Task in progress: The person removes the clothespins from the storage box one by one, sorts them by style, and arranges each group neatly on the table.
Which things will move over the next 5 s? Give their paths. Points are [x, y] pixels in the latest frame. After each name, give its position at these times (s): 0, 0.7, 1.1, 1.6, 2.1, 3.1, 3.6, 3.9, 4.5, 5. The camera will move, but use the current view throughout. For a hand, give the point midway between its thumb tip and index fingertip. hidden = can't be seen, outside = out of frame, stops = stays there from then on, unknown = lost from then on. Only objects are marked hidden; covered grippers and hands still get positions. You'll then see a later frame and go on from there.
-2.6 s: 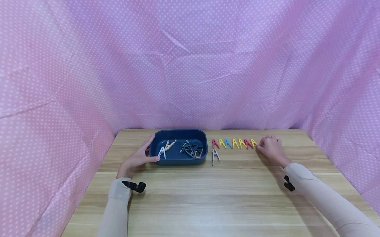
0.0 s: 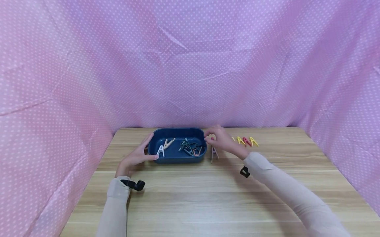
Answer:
orange clothespin: [198, 153] [198, 153] [198, 153] [198, 153] [198, 153] [195, 154] [195, 154] [195, 154] [194, 154] [189, 154]
right hand: [204, 139] [193, 148] [193, 150] [192, 152] [192, 152] [191, 154] [192, 154] [192, 154] [191, 154] [188, 153]

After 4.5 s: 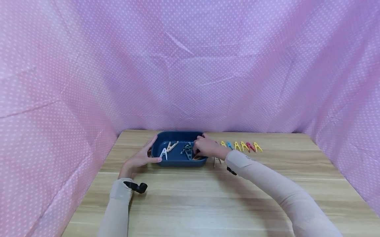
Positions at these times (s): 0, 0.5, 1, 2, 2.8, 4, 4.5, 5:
orange clothespin: [197, 157] [192, 157] [190, 156] [198, 148] [215, 147] [228, 155] [228, 158] [228, 160]
right hand: [194, 157] [191, 157] [190, 154] [201, 146] [218, 146] [232, 155] [232, 157] [232, 161]

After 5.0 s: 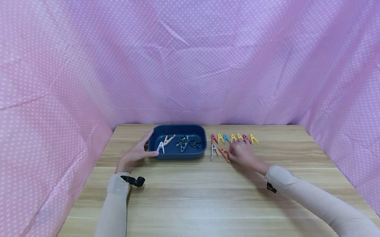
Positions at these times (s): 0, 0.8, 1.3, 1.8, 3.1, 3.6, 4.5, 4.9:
right hand: [229, 154] [228, 156] [226, 155] [225, 155] [216, 148] [202, 140] [174, 142] [167, 143]

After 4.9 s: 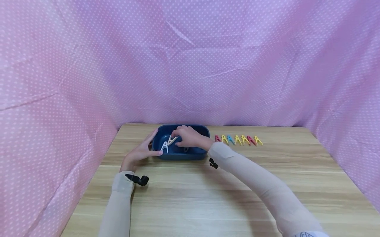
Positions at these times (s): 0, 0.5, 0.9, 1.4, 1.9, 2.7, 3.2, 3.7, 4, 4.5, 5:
cream clothespin: [172, 140] [172, 140] [171, 141] [171, 142] [172, 144] [171, 141] [168, 138] [171, 139] [180, 139] [199, 137] [220, 140]
right hand: [172, 142] [168, 142] [168, 141] [169, 142] [173, 143] [172, 141] [169, 139] [173, 141] [183, 141] [202, 140] [222, 143]

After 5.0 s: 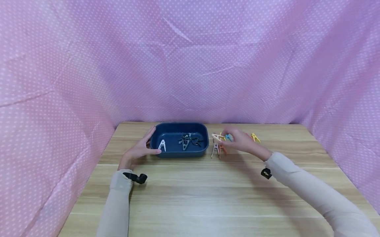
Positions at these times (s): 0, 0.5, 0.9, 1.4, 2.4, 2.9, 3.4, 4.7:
cream clothespin: [218, 138] [228, 142] [231, 146] [231, 148] [232, 150] [230, 149] stops
right hand: [220, 141] [232, 147] [234, 150] [234, 153] [234, 156] [231, 154] [230, 154] [229, 151]

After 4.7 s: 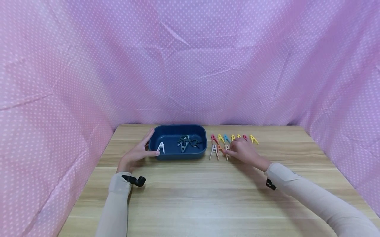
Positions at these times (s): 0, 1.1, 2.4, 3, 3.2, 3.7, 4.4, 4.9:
right hand: [227, 153] [199, 141] [187, 143] [188, 144] [188, 145] [188, 147] [187, 145] [185, 144]

